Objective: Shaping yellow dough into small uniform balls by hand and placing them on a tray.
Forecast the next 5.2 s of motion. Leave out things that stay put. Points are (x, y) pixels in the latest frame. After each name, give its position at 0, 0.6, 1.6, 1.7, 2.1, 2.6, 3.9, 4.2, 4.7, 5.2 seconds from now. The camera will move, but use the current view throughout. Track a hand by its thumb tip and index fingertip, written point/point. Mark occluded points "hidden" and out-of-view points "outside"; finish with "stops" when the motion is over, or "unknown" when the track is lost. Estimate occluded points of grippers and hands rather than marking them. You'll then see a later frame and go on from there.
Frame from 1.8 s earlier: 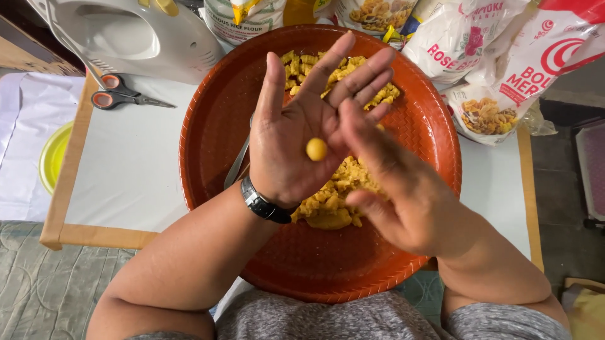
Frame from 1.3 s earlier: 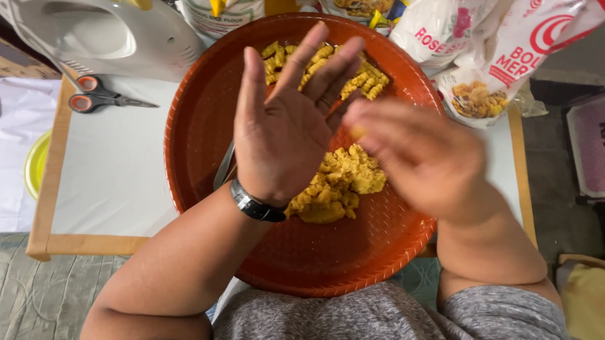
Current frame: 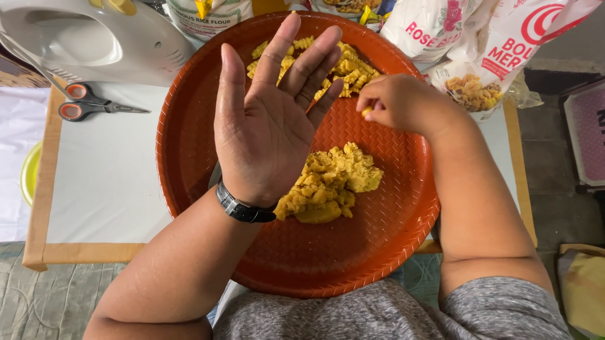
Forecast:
small yellow dough ball: (367, 112) hidden hidden hidden (381, 111) stops
small yellow dough ball: hidden hidden (335, 127) (318, 148) (297, 140) (269, 130) (291, 140) (304, 152) (308, 151) hidden
left hand: (227, 53)/(298, 16) (222, 54)/(294, 15) (252, 65)/(310, 40) (270, 70)/(332, 53) (278, 71)/(356, 57) (209, 42)/(290, 8) (245, 59)/(314, 33) (273, 69)/(342, 50) (267, 66)/(348, 45) (267, 71)/(350, 40)
right hand: (369, 117)/(363, 119) (356, 153)/(343, 146) (344, 136)/(334, 111) (328, 165)/(318, 138) (317, 156)/(311, 158) (336, 137)/(334, 141) (339, 118)/(346, 112) (316, 151)/(312, 145) (346, 182)/(322, 115) (322, 278)/(259, 206)

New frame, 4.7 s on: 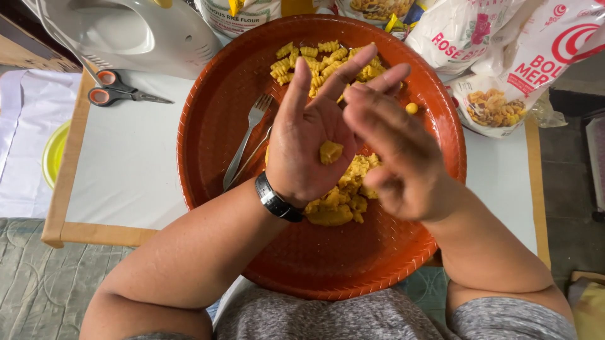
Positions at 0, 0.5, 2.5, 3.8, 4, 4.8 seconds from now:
small yellow dough ball: (330, 152) hidden hidden (319, 133) (329, 125) (321, 140)
left hand: (299, 65)/(379, 51) (298, 71)/(382, 46) (278, 73)/(369, 42) (262, 53)/(354, 25) (253, 53)/(348, 20) (259, 55)/(356, 22)
right hand: (368, 185)/(349, 118) (334, 280)/(279, 202) (299, 209)/(285, 126) (352, 216)/(323, 133) (331, 199)/(325, 125) (341, 216)/(325, 151)

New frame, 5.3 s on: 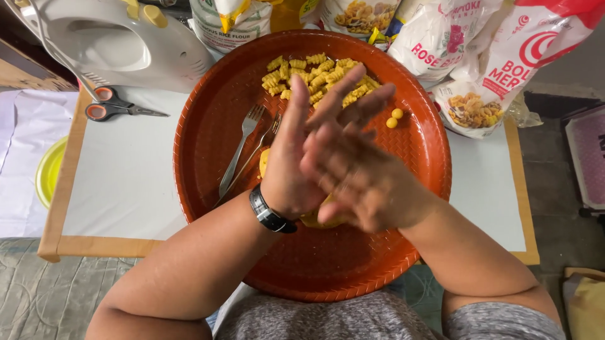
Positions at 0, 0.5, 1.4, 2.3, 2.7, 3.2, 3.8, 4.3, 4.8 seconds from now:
small yellow dough ball: (312, 141) (317, 137) hidden hidden hidden hidden (423, 116) (410, 115) (408, 117)
left hand: (284, 79)/(362, 62) (263, 68)/(337, 47) (290, 77)/(364, 64) (279, 75)/(350, 52) (288, 77)/(358, 58) (302, 85)/(365, 67) (265, 65)/(319, 39) (262, 64)/(316, 37) (266, 66)/(320, 40)
right hand: (320, 224)/(309, 168) (331, 210)/(321, 146) (325, 211)/(314, 160) (320, 226)/(309, 181) (319, 218)/(310, 170) (338, 170)/(331, 139) (424, 121)/(416, 113) (414, 114)/(404, 102) (351, 174)/(344, 170)

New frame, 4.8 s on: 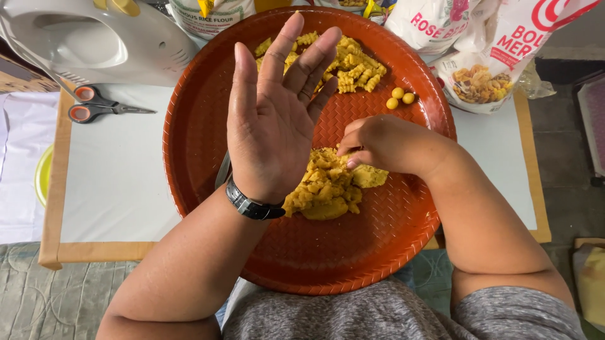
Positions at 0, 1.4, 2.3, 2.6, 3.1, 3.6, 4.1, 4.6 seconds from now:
left hand: (240, 53)/(301, 17) (237, 60)/(326, 24) (264, 66)/(355, 37) (253, 62)/(346, 29) (246, 61)/(342, 24) (242, 59)/(332, 25) (260, 65)/(351, 40) (248, 62)/(334, 28)
right hand: (350, 161)/(342, 156) (313, 187)/(296, 152) (309, 207)/(297, 167) (312, 218)/(293, 175) (325, 188)/(313, 149) (307, 212)/(287, 182) (328, 185)/(320, 131) (318, 216)/(296, 170)

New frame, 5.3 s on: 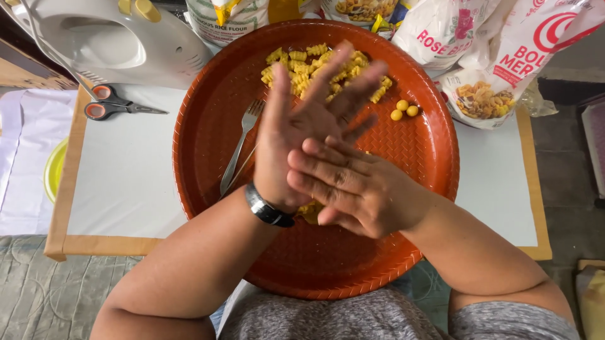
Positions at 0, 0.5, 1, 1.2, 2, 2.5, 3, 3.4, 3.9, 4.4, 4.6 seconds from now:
small yellow dough ball: hidden (324, 136) (320, 133) (319, 132) hidden hidden hidden hidden (309, 143) hidden hidden
left hand: (270, 69)/(351, 48) (266, 71)/(354, 47) (265, 71)/(348, 48) (262, 67)/(346, 45) (268, 71)/(352, 50) (275, 71)/(358, 54) (261, 66)/(339, 45) (277, 72)/(361, 57) (252, 68)/(336, 37) (275, 73)/(358, 54) (257, 68)/(339, 40)
right hand: (321, 212)/(300, 172) (332, 186)/(323, 141) (312, 218)/(296, 177) (329, 182)/(320, 137) (313, 218)/(299, 176) (325, 188)/(320, 140) (311, 213)/(297, 170) (316, 199)/(305, 159) (326, 201)/(314, 156) (319, 197)/(309, 155) (315, 221)/(303, 178)

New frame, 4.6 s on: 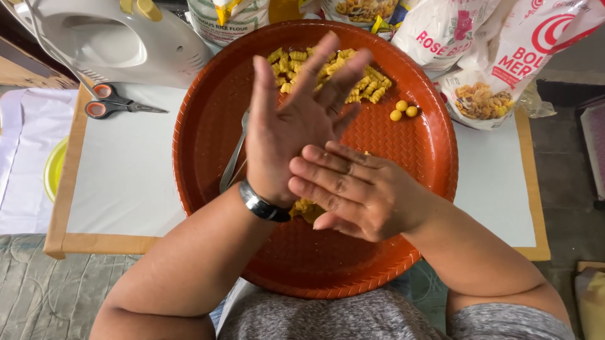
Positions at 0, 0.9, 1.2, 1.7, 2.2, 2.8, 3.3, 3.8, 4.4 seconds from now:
small yellow dough ball: hidden (314, 134) (352, 129) (391, 124) (420, 121) (415, 123) (410, 124) stops
small yellow dough piece: hidden hidden hidden hidden hidden hidden hidden (346, 134) (316, 149)
left hand: (258, 68)/(339, 41) (265, 65)/(344, 42) (281, 72)/(357, 55) (275, 76)/(348, 56) (260, 62)/(319, 36) (257, 61)/(315, 35) (260, 63)/(320, 36) (264, 63)/(321, 38) (293, 78)/(352, 62)
right hand: (315, 220)/(302, 178) (327, 195)/(323, 144) (335, 188)/(321, 135) (333, 159)/(325, 150) (425, 120)/(415, 117) (365, 159)/(354, 153) (347, 163)/(349, 162) (351, 134)/(348, 138) (332, 157)/(322, 137)

